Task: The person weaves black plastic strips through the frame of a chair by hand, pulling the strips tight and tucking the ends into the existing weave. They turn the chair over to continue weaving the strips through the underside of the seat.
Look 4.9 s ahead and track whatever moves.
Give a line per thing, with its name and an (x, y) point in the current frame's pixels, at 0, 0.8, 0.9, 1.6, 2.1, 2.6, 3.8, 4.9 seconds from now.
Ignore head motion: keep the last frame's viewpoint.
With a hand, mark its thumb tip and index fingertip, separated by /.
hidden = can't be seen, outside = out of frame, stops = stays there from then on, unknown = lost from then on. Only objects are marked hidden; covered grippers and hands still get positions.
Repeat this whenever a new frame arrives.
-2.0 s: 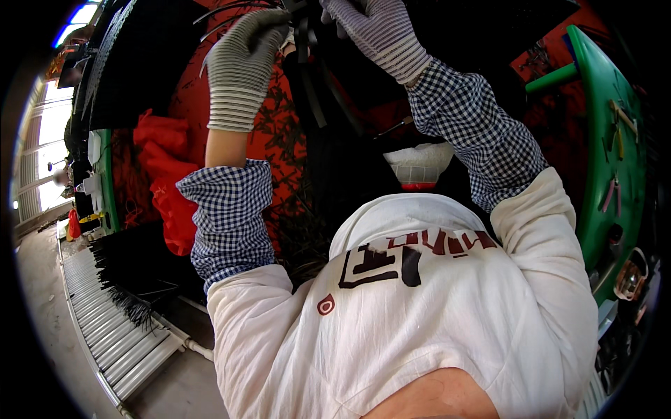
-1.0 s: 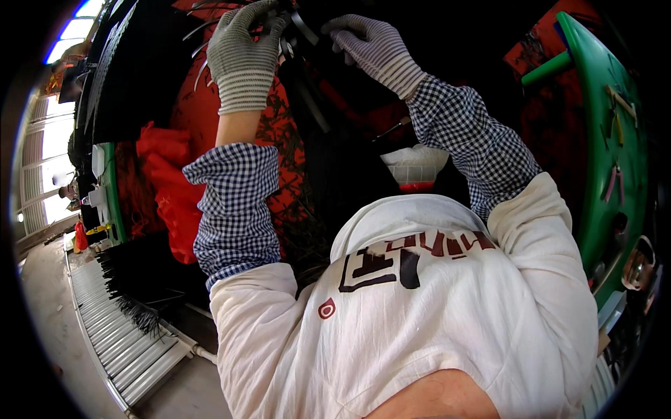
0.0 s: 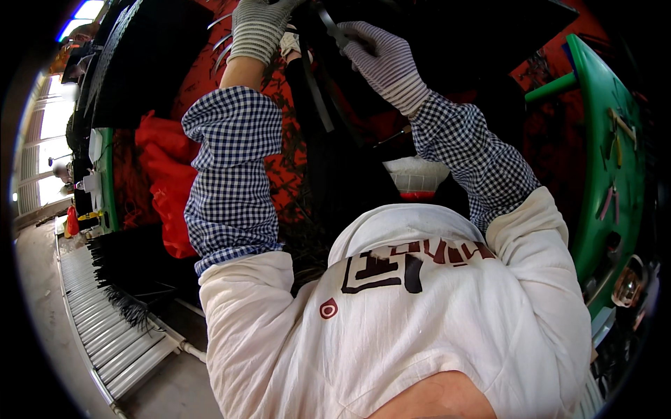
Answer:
right hand: (340, 47)/(333, 30) (323, 51)/(319, 37) (321, 54)/(318, 42) (322, 46)/(324, 49) (323, 48)/(328, 56) (319, 41)/(323, 44) (328, 78)/(323, 66) (346, 38)/(340, 52)

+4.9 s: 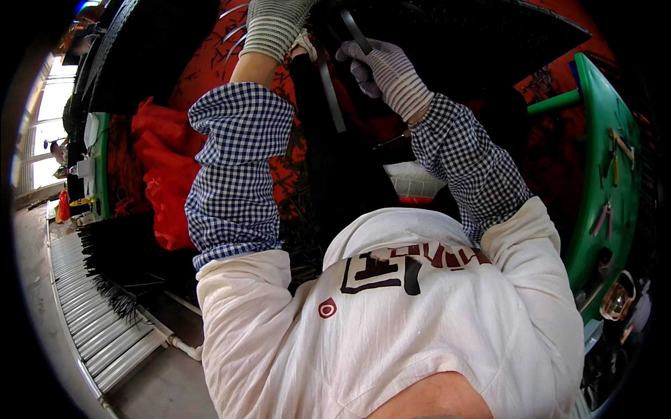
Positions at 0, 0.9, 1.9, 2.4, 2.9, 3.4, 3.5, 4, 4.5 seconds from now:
black woven chair frame: (435, 46) (451, 41) (458, 46) (455, 51) (447, 47) (417, 41) (396, 33) (388, 41) (390, 78)
left hand: outside outside outside outside (320, 26)/(313, 9) (242, 6)/(243, 1) (196, 20)/(197, 14) outside outside/(294, 35)
right hand: (345, 45)/(339, 57) (356, 35)/(349, 28) (371, 32)/(362, 33) (399, 61)/(390, 64) (399, 64)/(391, 68) (420, 37)/(411, 35) (450, 13)/(441, 7) outside (432, 59)/(455, 43)

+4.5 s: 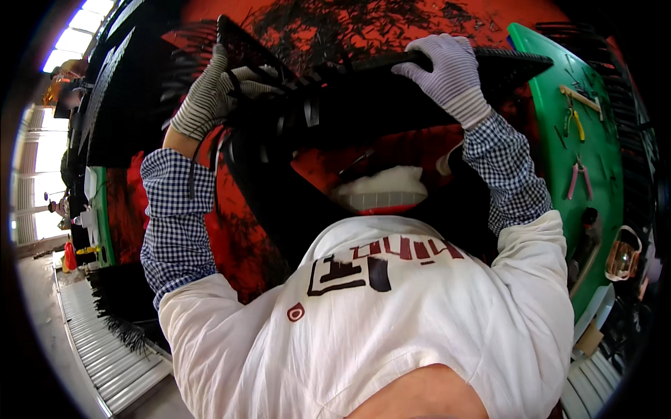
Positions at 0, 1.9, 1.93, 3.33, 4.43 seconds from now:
black woven chair frame: (362, 96) (357, 143) (358, 144) (367, 146) (356, 117)
left hand: (219, 42)/(271, 71) (354, 159)/(348, 139) (352, 161)/(348, 142) (359, 158)/(353, 137) (366, 151)/(350, 123)
right hand: (397, 71)/(415, 51) (415, 148)/(433, 122) (415, 150)/(432, 124) (378, 145)/(381, 131) (444, 106)/(444, 98)

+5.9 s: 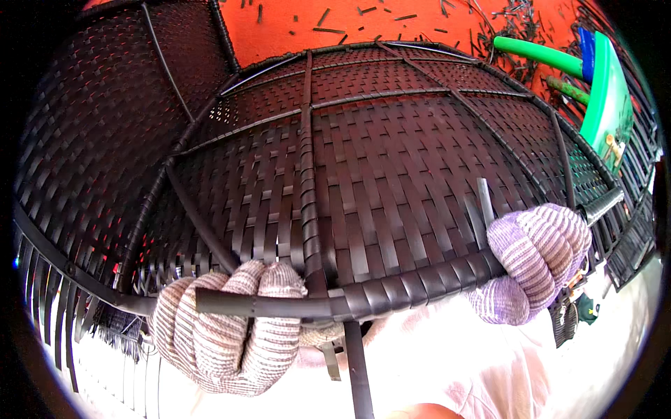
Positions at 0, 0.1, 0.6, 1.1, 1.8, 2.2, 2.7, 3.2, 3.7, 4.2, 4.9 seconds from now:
black woven chair frame: (315, 173) (322, 182) (329, 192) (357, 201) (368, 206) (355, 207) (362, 209) (403, 195) (414, 209) (414, 204) (434, 195)
black plastic weaving strip: (267, 306) (267, 306) (267, 306) (318, 296) (394, 276) (371, 275) (394, 232) (434, 284) (431, 180) (387, 130) hidden
left hand: (338, 291)/(295, 264) (339, 294)/(298, 266) (358, 270)/(317, 240) (352, 236)/(322, 228) (376, 238)/(336, 207) (375, 233)/(333, 206) (369, 235)/(338, 212) (387, 210)/(366, 182) (404, 217)/(388, 194) (414, 213)/(400, 171) (413, 199)/(443, 176)
right hand: (465, 296)/(491, 237) (469, 302)/(493, 242) (498, 245)/(508, 208) (503, 231)/(508, 204) (408, 292)/(414, 295) (404, 278)/(403, 273) (397, 238)/(400, 223) (447, 294)/(453, 293) (407, 186)/(415, 178) (395, 149)/(399, 135) (401, 119)/(402, 113)

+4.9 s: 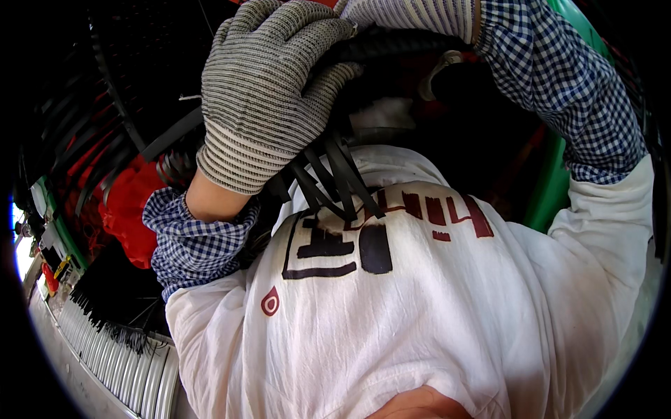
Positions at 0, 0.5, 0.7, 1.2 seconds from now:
black woven chair frame: (351, 50) (394, 40) (378, 62) (385, 50)
left hand: (337, 63)/(343, 24) (373, 37)/outside (375, 45)/(376, 14) (381, 40)/(387, 11)
right hand: (316, 17)/(330, 26) outside (387, 26)/(374, 4) (392, 92)/(380, 73)

